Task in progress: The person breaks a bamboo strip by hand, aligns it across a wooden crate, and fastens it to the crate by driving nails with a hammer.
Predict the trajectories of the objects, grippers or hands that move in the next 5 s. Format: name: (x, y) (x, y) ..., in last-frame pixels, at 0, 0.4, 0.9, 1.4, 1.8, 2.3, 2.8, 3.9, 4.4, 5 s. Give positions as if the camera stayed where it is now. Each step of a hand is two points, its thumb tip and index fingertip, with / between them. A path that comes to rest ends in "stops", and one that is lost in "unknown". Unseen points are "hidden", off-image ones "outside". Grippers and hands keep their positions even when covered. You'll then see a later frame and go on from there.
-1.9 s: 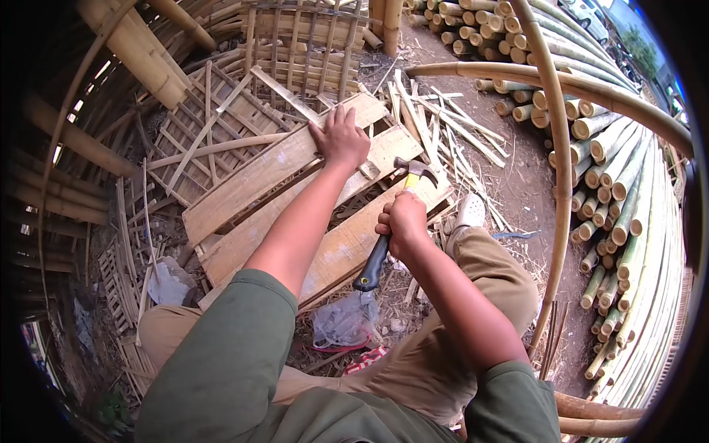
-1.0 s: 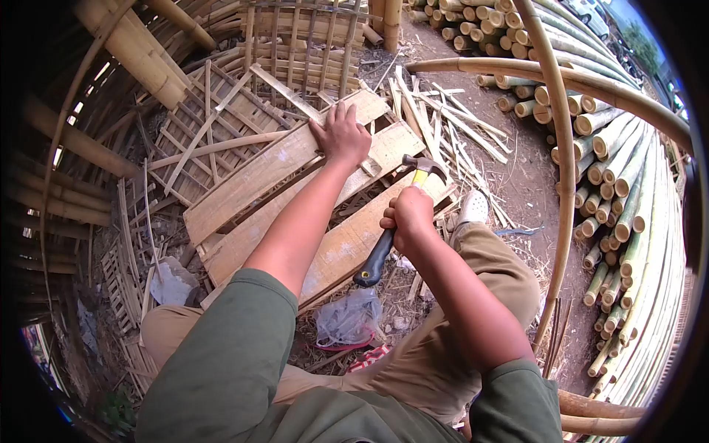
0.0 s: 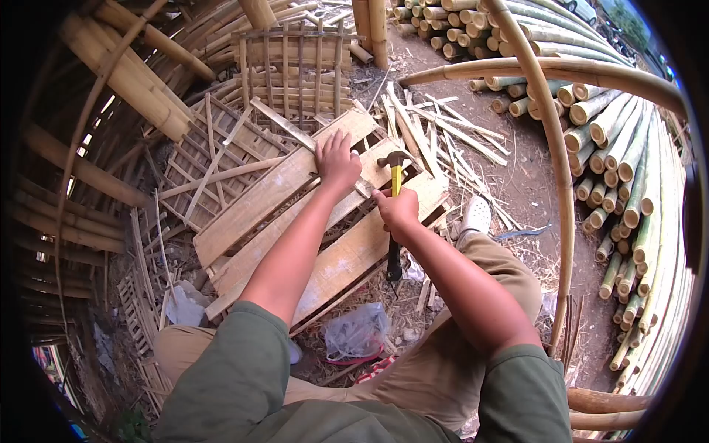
claw hammer with yellow and black handle: (395, 210) (394, 208) (398, 206) (400, 239) (402, 237) (392, 231) (405, 228) (412, 224) (388, 236) (387, 230)
right hand: (375, 194)/(383, 201) (375, 193)/(382, 197) (384, 185)/(392, 189) (392, 211)/(396, 196) (403, 206)/(417, 192) (394, 196)/(398, 186) (416, 191)/(423, 182) (420, 193)/(433, 185) (386, 199)/(394, 185) (385, 193)/(388, 182)

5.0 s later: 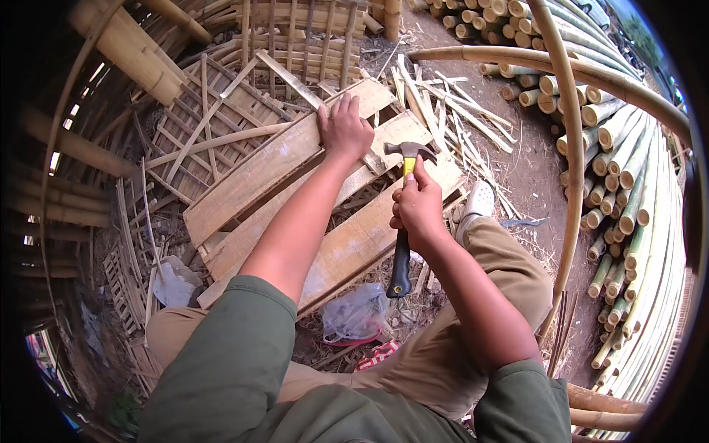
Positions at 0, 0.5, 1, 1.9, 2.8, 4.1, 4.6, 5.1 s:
claw hammer with yellow and black handle: (405, 213) (420, 193) (404, 192) stops
left hand: (360, 118)/(354, 95) (357, 117)/(353, 96) (360, 117)/(355, 95) (382, 161)/(345, 126) (374, 165)/(352, 132) (363, 159)/(356, 142) (369, 160)/(368, 139) (371, 158)/(371, 149)
right hand: (407, 173)/(408, 161) (410, 162)/(416, 172) (386, 171)/(392, 177) (381, 165)/(392, 175) (381, 167)/(390, 174) (383, 166)/(394, 176) stops

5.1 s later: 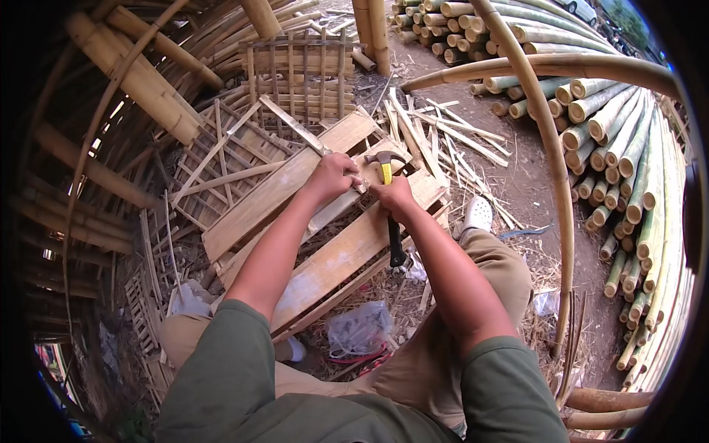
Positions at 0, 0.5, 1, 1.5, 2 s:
claw hammer with yellow and black handle: (391, 205) (391, 205) (392, 204) (401, 190) (395, 172)
left hand: (357, 180)/(356, 173) (357, 175)/(352, 171) (335, 144)/(316, 133) (342, 144)/(322, 131) (337, 145)/(323, 130)
right hand: (369, 187)/(380, 194) (370, 188)/(381, 194) (372, 188)/(382, 194) (375, 173)/(389, 181) (374, 166)/(392, 175)

